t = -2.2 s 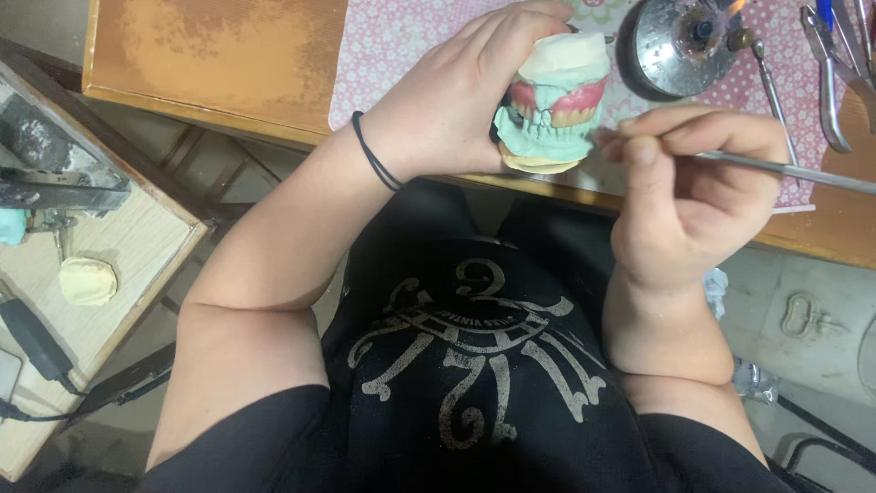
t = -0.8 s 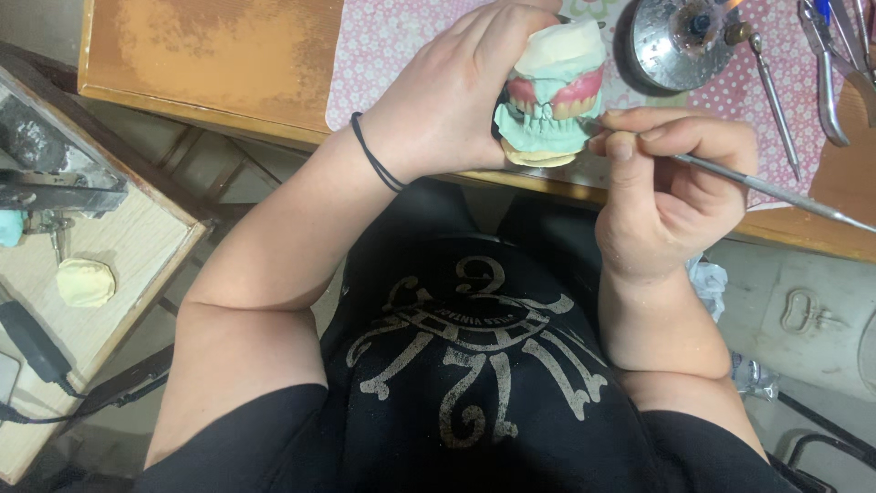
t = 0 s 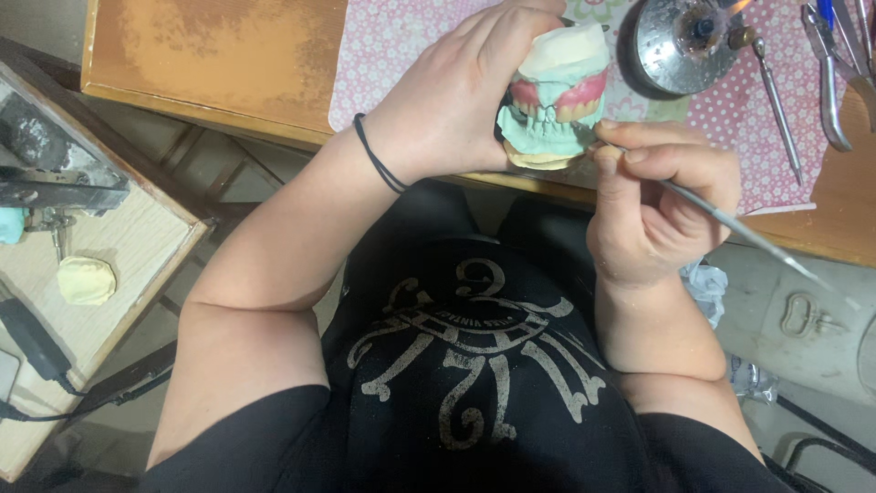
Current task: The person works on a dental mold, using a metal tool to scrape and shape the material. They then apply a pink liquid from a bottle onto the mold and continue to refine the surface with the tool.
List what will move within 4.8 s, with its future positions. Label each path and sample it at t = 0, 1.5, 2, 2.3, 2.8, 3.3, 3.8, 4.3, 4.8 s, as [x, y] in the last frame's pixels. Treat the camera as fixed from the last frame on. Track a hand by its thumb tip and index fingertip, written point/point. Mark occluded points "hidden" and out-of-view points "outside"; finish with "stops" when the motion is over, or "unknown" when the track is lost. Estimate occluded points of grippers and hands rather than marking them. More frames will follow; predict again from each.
dental mold with pink wax gums: [554, 96] [554, 103] [563, 110] [588, 93] stops
long metal wax carving tool: [719, 216] hidden hidden hidden [813, 156] [789, 165] [790, 153] [790, 150] [791, 143]
left hand: [573, 154]/[562, 44] [567, 166]/[573, 10] [514, 160]/[587, 25] [558, 193]/outside [562, 189]/outside [579, 192]/outside [584, 192]/outside [582, 194]/outside [575, 191]/[618, 1]
right hand: [608, 141]/[634, 157] outside/[868, 13] unknown

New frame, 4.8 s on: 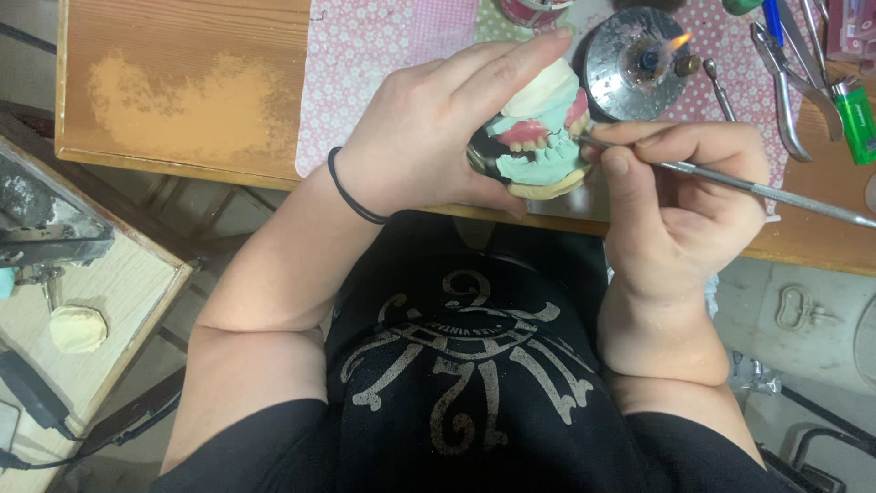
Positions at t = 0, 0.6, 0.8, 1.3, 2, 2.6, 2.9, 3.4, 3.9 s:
dental mold with pink wax gums: [537, 131] [534, 135] [533, 135] [529, 137] [509, 142] stops
long metal wax carving tool: [725, 179] [729, 176] [732, 172] [732, 168] [698, 186] [690, 175] [687, 174] [685, 166] [681, 165]
left hand: [539, 220]/[553, 46] [524, 218]/[551, 51] [525, 219]/[551, 50] [518, 213]/[550, 53] [487, 189]/[542, 69] [465, 179]/[543, 64] [473, 181]/[542, 67] stops
right hand: [620, 148]/[655, 151] [621, 140]/[657, 148] [624, 137]/[659, 146] [612, 141]/[654, 145] [571, 161]/[609, 162] [575, 156]/[607, 160] [568, 155]/[602, 159] stops

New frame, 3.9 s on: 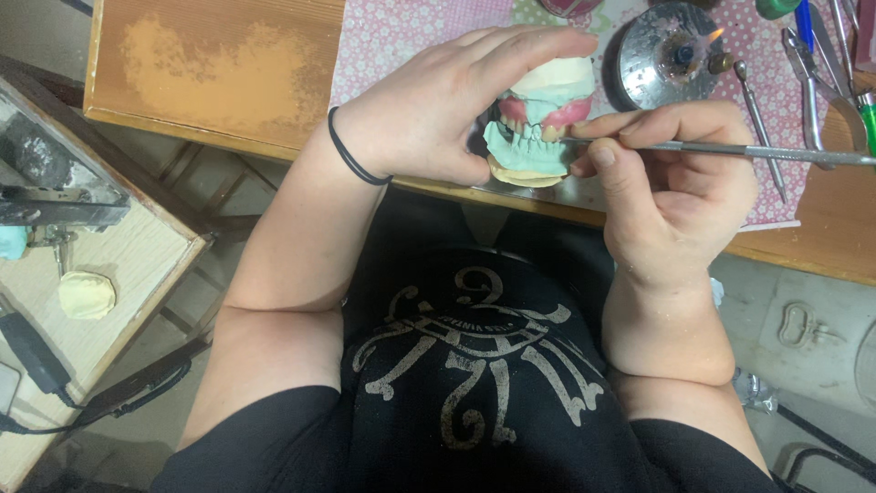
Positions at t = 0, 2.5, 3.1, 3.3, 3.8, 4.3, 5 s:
dental mold with pink wax gums: [538, 122] [555, 127] [582, 114] stops
long metal wax carving tool: [723, 149] hidden [759, 215] [754, 213] [741, 209] [754, 208] [745, 208]
left hand: [503, 164]/[582, 49] [519, 183]/[588, 47] [555, 200]/[578, 45] [557, 201]/[584, 38] [568, 197]/[584, 34] [573, 194]/[585, 36] [565, 195]/[589, 38]
right hand: [603, 138]/[642, 141] outside [652, 153]/[677, 161] [649, 144]/[670, 152] [642, 138]/[663, 147] [636, 139]/[658, 151] [648, 134]/[665, 147]

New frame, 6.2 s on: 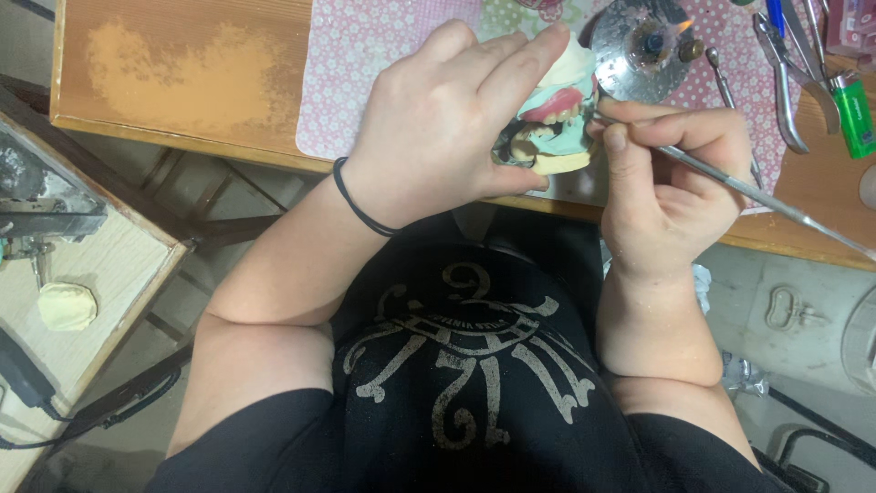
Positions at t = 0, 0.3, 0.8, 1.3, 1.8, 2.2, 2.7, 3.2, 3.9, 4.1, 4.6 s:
long metal wax carving tool: [735, 185] [737, 180] [702, 212] [702, 204] [695, 209] [699, 210] [691, 215] [723, 199] [688, 216] [679, 217] [689, 215]
right hand: [618, 124]/[642, 137] [620, 125]/[649, 138] [602, 136]/[625, 147] [597, 138]/[621, 148] [594, 142]/[617, 151] [601, 139]/[621, 152] [605, 142]/[617, 156] [616, 131]/[638, 147] [590, 140]/[615, 153] stops

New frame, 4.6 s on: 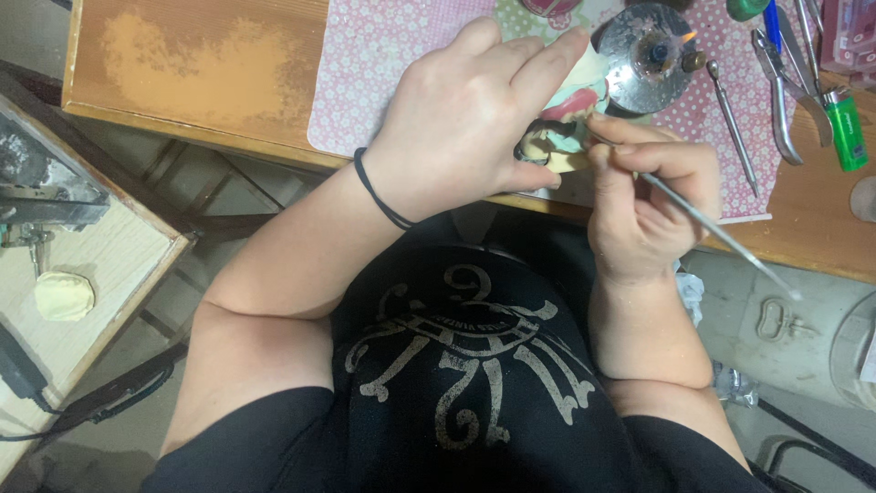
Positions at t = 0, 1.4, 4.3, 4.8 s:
dental mold with pink wax gums: [568, 107] [569, 106] [527, 92] [548, 106]
long metal wax carving tool: [694, 214] [736, 176] hidden [771, 105]
left hand: [546, 188]/[573, 37] [547, 189]/[575, 37] [502, 140]/[508, 20] [513, 165]/[532, 21]
right hand: [601, 144]/[620, 155] [614, 129]/[645, 141] unknown

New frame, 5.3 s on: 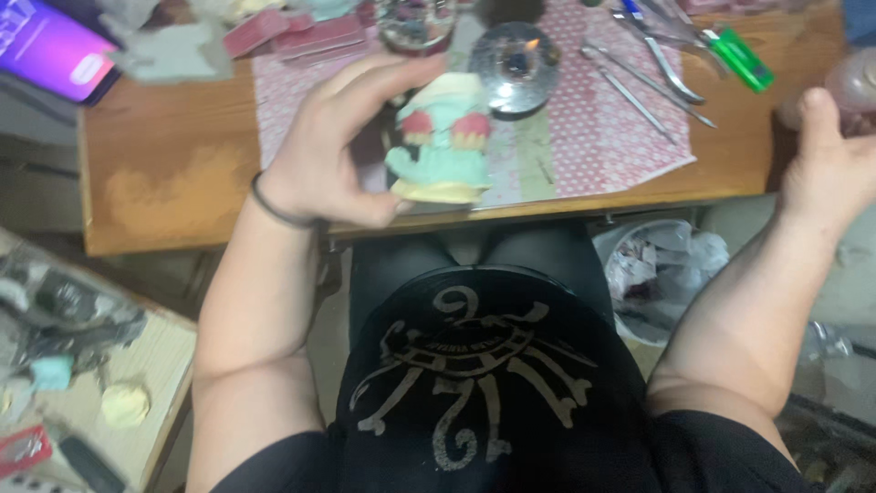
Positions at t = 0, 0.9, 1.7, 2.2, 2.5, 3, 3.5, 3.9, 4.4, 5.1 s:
dental mold with pink wax gums: [442, 140] [414, 158] [409, 156] [401, 156] [393, 147] [385, 143] [376, 131] [369, 122] [370, 118] [357, 111]
plastic bottle of pink liquid with nozzle: [846, 99] [519, 168] [513, 175] [509, 172] [508, 172] [494, 169] [489, 159] [489, 167] [490, 154] [491, 171]
left hand: [416, 195]/[435, 71] [374, 196]/[426, 90] [354, 193]/[418, 85] [347, 190]/[412, 79] [335, 182]/[409, 68] [322, 169]/[406, 64] [315, 154]/[397, 52] [308, 144]/[389, 42] [306, 139]/[387, 40] [297, 130]/[379, 39]
right hand: [814, 92]/[845, 75] [501, 210]/[525, 129] [489, 215]/[523, 137] [486, 208]/[521, 140] [480, 212]/[522, 133] [469, 202]/[512, 131] [461, 193]/[507, 122] [465, 199]/[504, 130] [464, 188]/[509, 117] [463, 215]/[505, 131]

